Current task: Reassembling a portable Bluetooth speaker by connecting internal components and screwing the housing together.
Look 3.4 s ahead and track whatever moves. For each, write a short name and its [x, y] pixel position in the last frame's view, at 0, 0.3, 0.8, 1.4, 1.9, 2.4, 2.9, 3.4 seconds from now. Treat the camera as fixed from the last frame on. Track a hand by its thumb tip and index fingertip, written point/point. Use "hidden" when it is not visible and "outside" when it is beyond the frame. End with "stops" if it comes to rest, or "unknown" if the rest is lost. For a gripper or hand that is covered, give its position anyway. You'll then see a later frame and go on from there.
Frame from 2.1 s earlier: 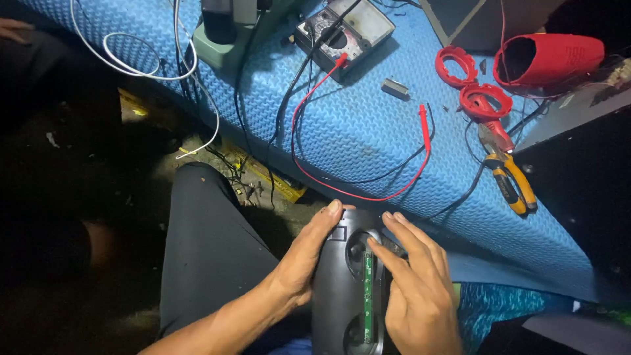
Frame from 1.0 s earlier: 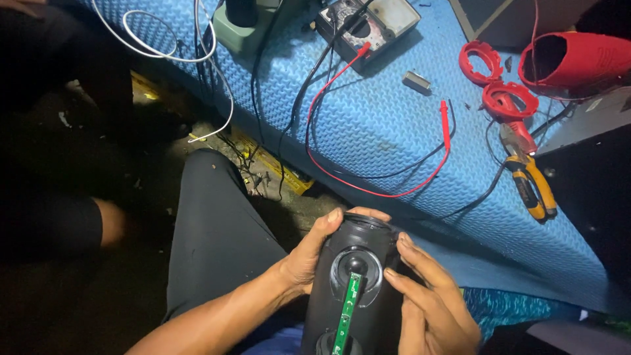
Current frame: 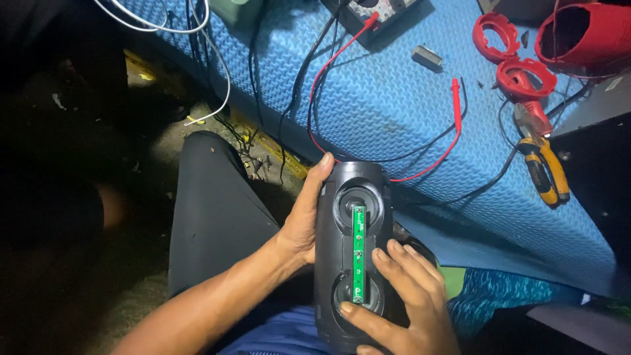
black cylindrical speaker body: [355, 254] [353, 255] [350, 253] [349, 250] [351, 249] [355, 252] [365, 274] [366, 274]
left hand: [330, 156]/[375, 182] [327, 156]/[371, 182] [325, 155]/[369, 175] [318, 156]/[364, 183] [319, 156]/[360, 184] [316, 165]/[350, 169] [347, 198]/[365, 190] [350, 207]/[366, 192]
right hand: [360, 353]/[341, 308] outside/[335, 309] [356, 354]/[337, 309] [365, 342]/[358, 299] [371, 334]/[368, 291] [386, 329]/[377, 299] [421, 290]/[401, 259] [415, 290]/[387, 244]

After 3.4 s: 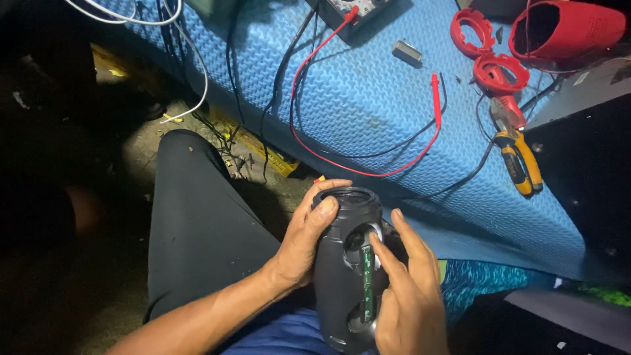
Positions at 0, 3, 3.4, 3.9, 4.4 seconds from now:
black cylindrical speaker body: [351, 269] [330, 278] [333, 288] [331, 289] [327, 291]
left hand: [333, 203]/[349, 187] [321, 187]/[358, 196] [339, 201]/[369, 214] [344, 199]/[371, 219] [347, 201]/[382, 226]

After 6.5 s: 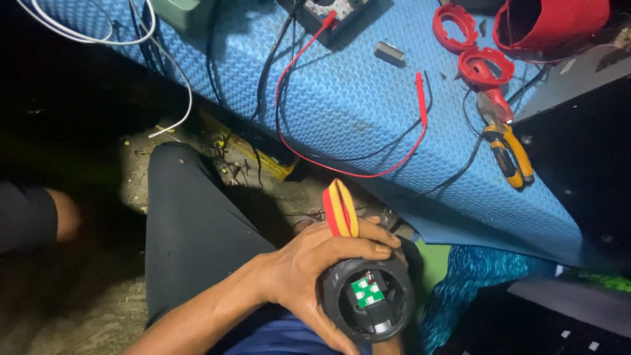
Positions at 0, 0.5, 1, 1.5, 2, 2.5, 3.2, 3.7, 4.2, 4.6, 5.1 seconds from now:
black cylindrical speaker body: [368, 296] [392, 282] [393, 288] [399, 287] [402, 286] [403, 290] [400, 297] [400, 288] [336, 313] [327, 321] [310, 319]
left hand: outside/[382, 254] [380, 346]/[414, 235] [383, 347]/[421, 245] [393, 351]/[432, 247] [388, 334]/[403, 259] [388, 331]/[405, 291] [380, 329]/[407, 283] [374, 344]/[399, 293] [343, 281]/[341, 277] [345, 286]/[333, 288] [334, 271]/[311, 276]

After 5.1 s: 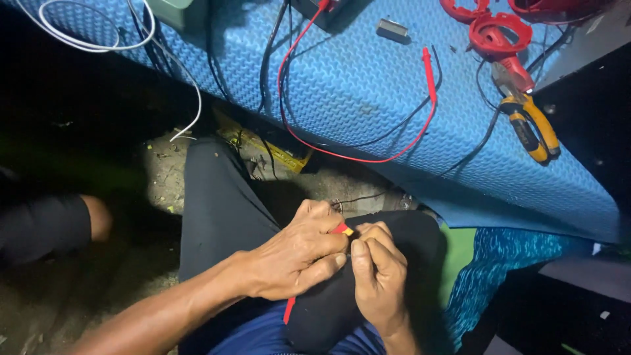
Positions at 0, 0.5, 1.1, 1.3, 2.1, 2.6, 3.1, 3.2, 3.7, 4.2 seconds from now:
black cylindrical speaker body: [323, 304] [314, 298] [311, 285] [311, 290] [315, 278] [317, 266] [315, 256] [316, 255] [321, 253] [321, 252]
red-handled tool: [517, 72] [517, 72] [517, 72] [517, 72] [517, 72] [517, 72] [517, 72] [517, 72] [513, 36] [519, 26]
red plastic end ring: [499, 35] [499, 35] [499, 35] [499, 35] [499, 35] [499, 35] [499, 35] [499, 35] [492, 7] outside
left hand: [344, 256]/[321, 262] [351, 237]/[314, 259] [341, 240]/[304, 249] [338, 245]/[308, 253] [327, 245]/[291, 244] [327, 236]/[293, 237] [325, 238]/[290, 240] [327, 237]/[291, 234] [331, 234]/[297, 236] [331, 233]/[298, 236]
right hand: [359, 242]/[357, 263] [351, 239]/[346, 260] [342, 226]/[343, 250] [342, 223]/[340, 254] [333, 223]/[336, 249] [333, 219]/[333, 245] [406, 175]/[407, 172] [476, 127]/[483, 113] [483, 42]/[510, 15] [520, 39]/[516, 17]

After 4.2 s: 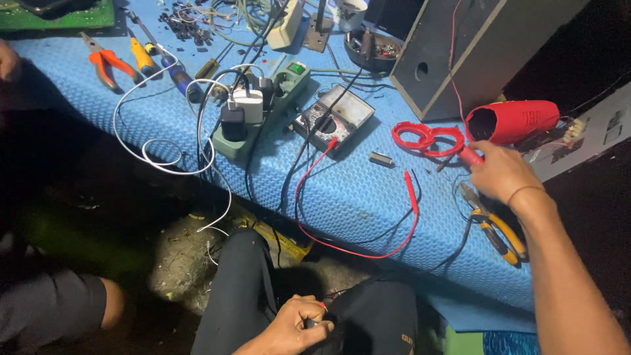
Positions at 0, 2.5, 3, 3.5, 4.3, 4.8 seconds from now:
black cylindrical speaker body: [323, 342] [295, 326] [307, 334] outside outside outside
thin silver metal tool: hidden hidden hidden hidden [432, 299] outside
red-handled tool: [471, 157] [465, 171] stops
left hand: [334, 322]/[302, 324] [313, 305]/[286, 312] [326, 309]/[296, 307] [333, 312]/[306, 316] [335, 308]/[306, 311] [339, 314]/[308, 314]
right hand: [474, 165]/[470, 149] [398, 246]/[390, 228] [499, 226]/[501, 217] [449, 164]/[448, 166] [432, 281]/[446, 297] outside

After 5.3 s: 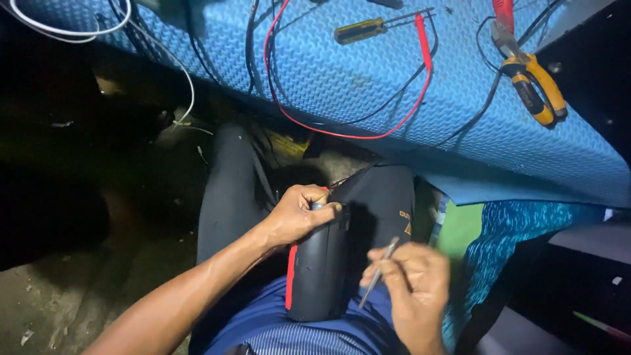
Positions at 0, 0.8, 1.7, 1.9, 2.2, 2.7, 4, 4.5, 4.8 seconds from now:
thin silver metal tool: [379, 272] [374, 284] [358, 283] [351, 274] [345, 261] [369, 285] [398, 259] [366, 224] [363, 225]
left hand: [339, 208]/[306, 211] [339, 206]/[307, 210] [345, 210]/[311, 212] [350, 212]/[316, 214] [348, 214]/[316, 216] [337, 216]/[311, 216] [328, 206]/[323, 220] [337, 210]/[321, 224] [335, 217]/[317, 227]
right hand: [384, 267]/[398, 251] [346, 277]/[346, 271] [333, 275]/[335, 276] [330, 274]/[338, 281] [327, 269]/[336, 274] [338, 276]/[340, 273] [372, 249]/[364, 249] [346, 216]/[339, 209] [343, 222]/[339, 216]

